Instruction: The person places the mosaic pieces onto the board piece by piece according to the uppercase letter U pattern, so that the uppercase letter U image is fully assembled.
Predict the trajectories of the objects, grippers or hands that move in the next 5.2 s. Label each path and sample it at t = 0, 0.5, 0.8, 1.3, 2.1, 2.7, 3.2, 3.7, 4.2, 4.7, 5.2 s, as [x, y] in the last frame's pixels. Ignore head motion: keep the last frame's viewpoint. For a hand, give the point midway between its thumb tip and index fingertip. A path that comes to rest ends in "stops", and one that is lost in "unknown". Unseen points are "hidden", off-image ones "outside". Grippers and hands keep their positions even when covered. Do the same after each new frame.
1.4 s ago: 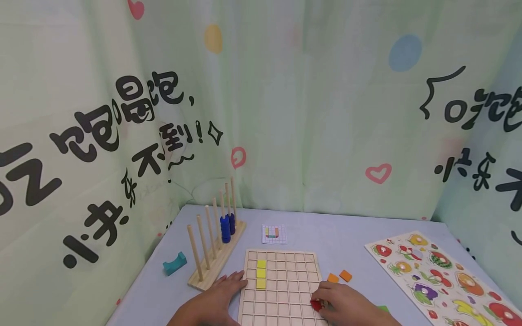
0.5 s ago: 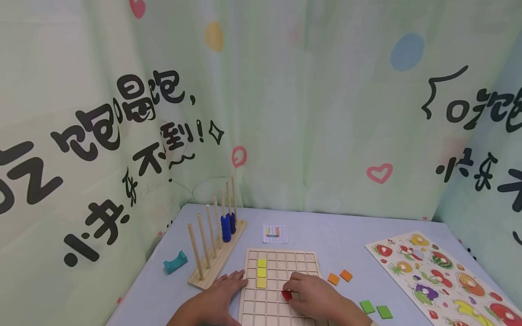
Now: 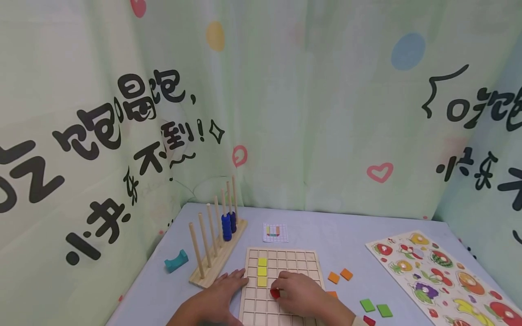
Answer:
red quarter-circle tile: [275, 293] [266, 294] [264, 293] stops
right hand: [282, 293] [273, 292] [270, 291] [269, 290] [267, 289] [283, 289] [302, 290] [320, 290] [339, 294] [357, 297] [366, 302]

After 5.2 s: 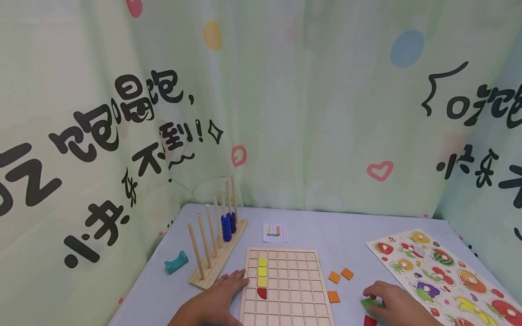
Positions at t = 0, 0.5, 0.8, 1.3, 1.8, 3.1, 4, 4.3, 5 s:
green square tile: [368, 304] [368, 304] [369, 304] [368, 303] [367, 303] [320, 288] [297, 290] [291, 290] [278, 292]
right hand: [367, 301] [368, 304] [367, 304] [367, 304] [366, 303] [324, 288] [300, 289] [295, 289] [282, 290]

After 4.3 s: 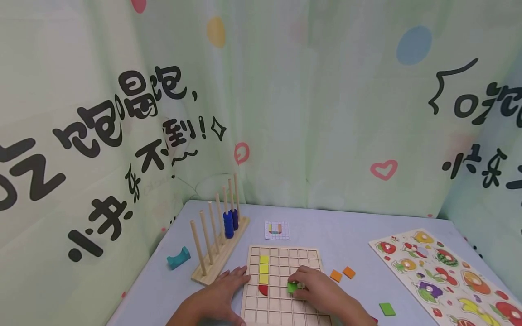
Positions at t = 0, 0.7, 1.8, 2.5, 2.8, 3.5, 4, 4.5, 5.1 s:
green square tile: [292, 288] [279, 289] [275, 290] stops
right hand: [296, 287] [283, 287] [279, 289] [278, 289] [282, 288] [312, 285] [329, 285] [346, 289] [367, 295]

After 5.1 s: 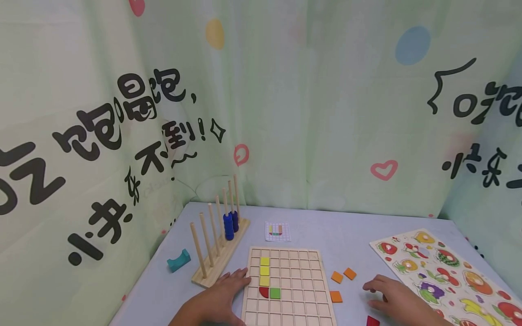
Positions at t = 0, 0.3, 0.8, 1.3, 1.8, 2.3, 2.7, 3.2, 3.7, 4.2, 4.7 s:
green square tile: [389, 310] [389, 310] [389, 310] [390, 310] [389, 311] [387, 310] [385, 307] [376, 303] [369, 300] [359, 297] [348, 295]
right hand: [368, 297] [377, 301] [385, 308] [387, 310] [388, 310] [386, 309] [383, 306] [374, 301] [367, 298] [360, 298] [350, 296]

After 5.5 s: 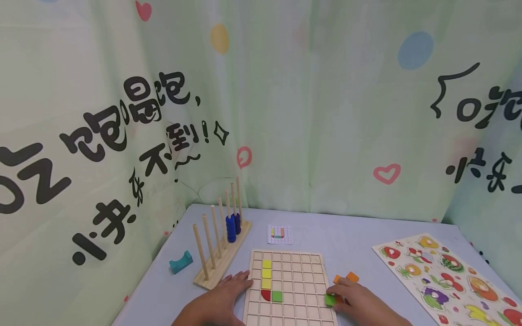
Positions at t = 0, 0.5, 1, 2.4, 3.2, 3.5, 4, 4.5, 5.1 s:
green square tile: [330, 300] [319, 298] [308, 297] [290, 296] stops
right hand: [334, 300] [323, 297] [311, 295] [294, 294] [293, 295] [295, 296] [308, 299] [321, 303] [344, 314]

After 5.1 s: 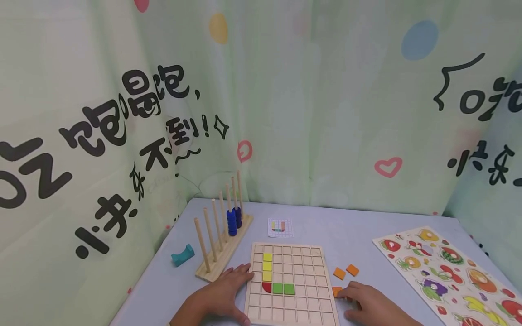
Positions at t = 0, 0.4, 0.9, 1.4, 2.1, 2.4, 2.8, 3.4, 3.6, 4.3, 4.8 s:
red quarter-circle tile: [375, 317] [375, 317] [375, 313] [374, 306] [373, 303] [370, 301] [359, 292] [341, 282] [335, 282] [320, 284] [313, 286]
right hand: [344, 305] [362, 310] [371, 310] [377, 304] [371, 305] [368, 301] [358, 292] [341, 285] [336, 284] [321, 285] [313, 286]

